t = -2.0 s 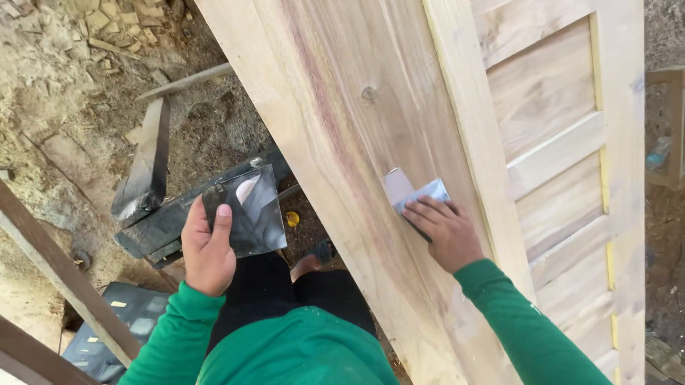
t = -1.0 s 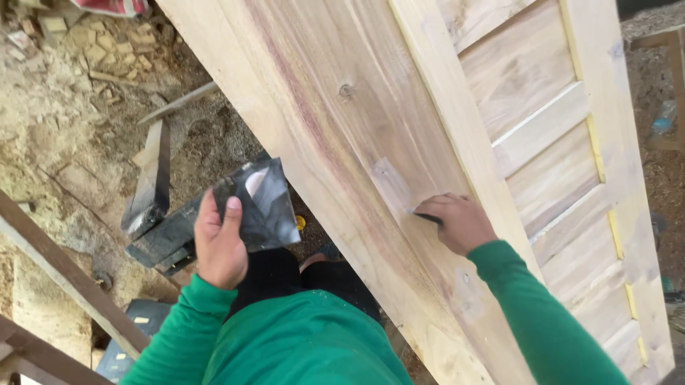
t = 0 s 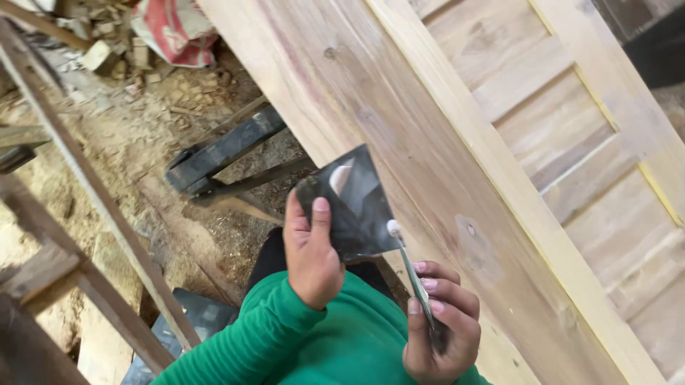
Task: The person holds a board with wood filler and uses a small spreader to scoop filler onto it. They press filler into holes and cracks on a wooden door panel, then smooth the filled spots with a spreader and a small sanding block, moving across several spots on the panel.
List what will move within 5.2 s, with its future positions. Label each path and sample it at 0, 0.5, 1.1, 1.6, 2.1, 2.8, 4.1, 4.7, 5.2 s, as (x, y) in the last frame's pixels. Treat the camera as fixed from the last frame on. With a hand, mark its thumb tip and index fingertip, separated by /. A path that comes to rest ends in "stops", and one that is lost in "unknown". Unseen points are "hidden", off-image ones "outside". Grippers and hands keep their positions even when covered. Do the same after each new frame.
large dark metal filler plate: (350, 205) (360, 233) (399, 271) (311, 255) (241, 221) (299, 221) (419, 172) (292, 90) (291, 99)
small metal spreader: (420, 291) (464, 342) (426, 278) (410, 252) (348, 213) (372, 295) (436, 228) (447, 74) (429, 22)
left hand: (319, 199)/(319, 178) (326, 229)/(325, 202) (364, 262)/(365, 234) (285, 241)/(293, 220) (216, 207)/(226, 191) (288, 195)/(306, 188) (414, 151)/(423, 144) (278, 80)/(281, 72) (276, 89)/(279, 86)
right hand: (411, 298)/(434, 304) (451, 350)/(480, 368) (433, 280)/(431, 263) (420, 255)/(429, 233) (354, 206)/(365, 195) (376, 295)/(390, 280) (436, 245)/(417, 225) (462, 77)/(441, 69) (440, 35)/(416, 34)

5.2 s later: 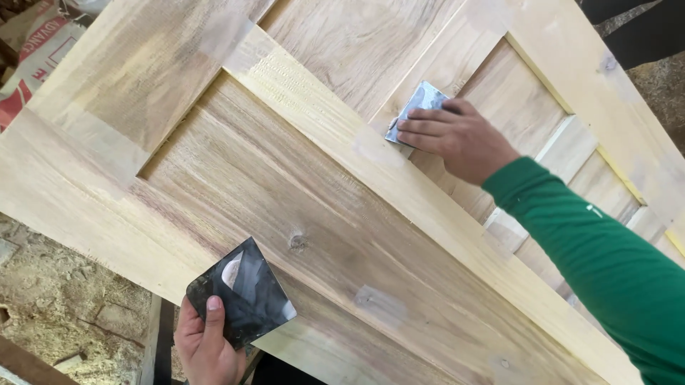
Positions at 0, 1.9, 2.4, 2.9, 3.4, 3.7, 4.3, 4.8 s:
large dark metal filler plate: (242, 293) (259, 283) (266, 301) (268, 315) (259, 313) (266, 269) (289, 303) (301, 303)
small metal spreader: (420, 114) (379, 135) (299, 74) (368, 166) (334, 144) (366, 198) (360, 213) (318, 292)
left hand: (214, 294)/(215, 273) (237, 295)/(240, 272) (239, 308)/(235, 285) (243, 316)/(244, 293) (226, 316)/(232, 291) (234, 278)/(235, 253) (260, 293)/(273, 264) (270, 292)/(287, 262)
right hand: (440, 136)/(402, 136) (403, 158)/(356, 149) (333, 108)/(282, 99) (394, 161)/(344, 165) (355, 156)/(319, 162) (390, 219)/(350, 213) (384, 228)/(339, 231) (361, 329)/(297, 323)

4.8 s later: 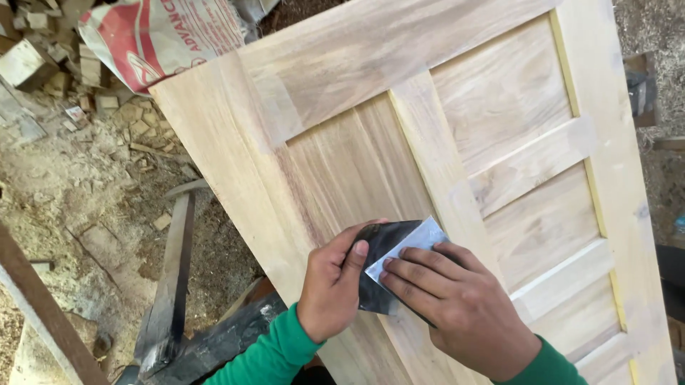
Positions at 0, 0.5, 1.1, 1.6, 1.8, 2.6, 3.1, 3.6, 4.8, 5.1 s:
large dark metal filler plate: (387, 263) (357, 239) (391, 266) (377, 233) (356, 236) (307, 209) (303, 222) (308, 227) (308, 238) (345, 256)
small metal spreader: (411, 260) (400, 299) (436, 306) (442, 233) (410, 267) (462, 189) (442, 119) (451, 182) (452, 159) (471, 226)
left hand: (367, 242)/(384, 226) (332, 227)/(344, 213) (379, 254)/(378, 229) (369, 234)/(369, 205) (346, 233)/(342, 206) (301, 212)/(294, 190) (297, 223)/(287, 201) (302, 228)/(296, 205) (302, 238)/(294, 217) (331, 252)/(326, 226)
right hand: (433, 305)/(387, 276) (424, 330)/(384, 309) (416, 331)/(430, 337) (454, 260)/(419, 242) (421, 294)/(388, 284) (471, 212)/(438, 185) (470, 126)/(436, 116) (471, 195)/(434, 186) (466, 174)/(431, 168) (494, 239)/(462, 226)

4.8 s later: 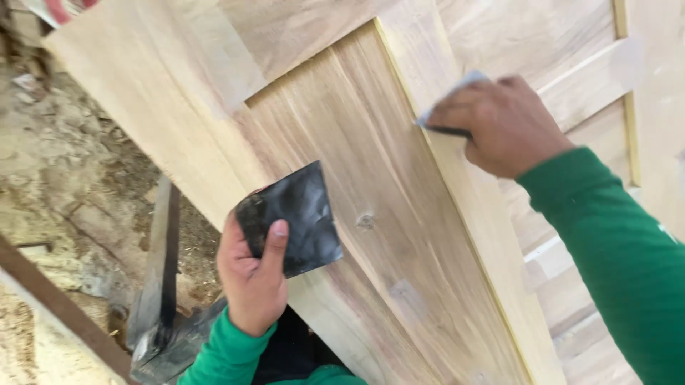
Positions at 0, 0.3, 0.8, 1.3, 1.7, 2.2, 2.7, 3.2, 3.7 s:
large dark metal filler plate: (289, 221) (332, 239) outside outside outside outside outside outside outside
small metal spreader: (454, 106) (478, 185) outside outside outside outside outside outside outside
left hand: (281, 222)/(270, 198) (315, 237)/(307, 207) outside outside outside outside outside outside outside
right hand: (471, 123)/(429, 119) (504, 198)/(467, 186) outside outside outside outside outside outside outside

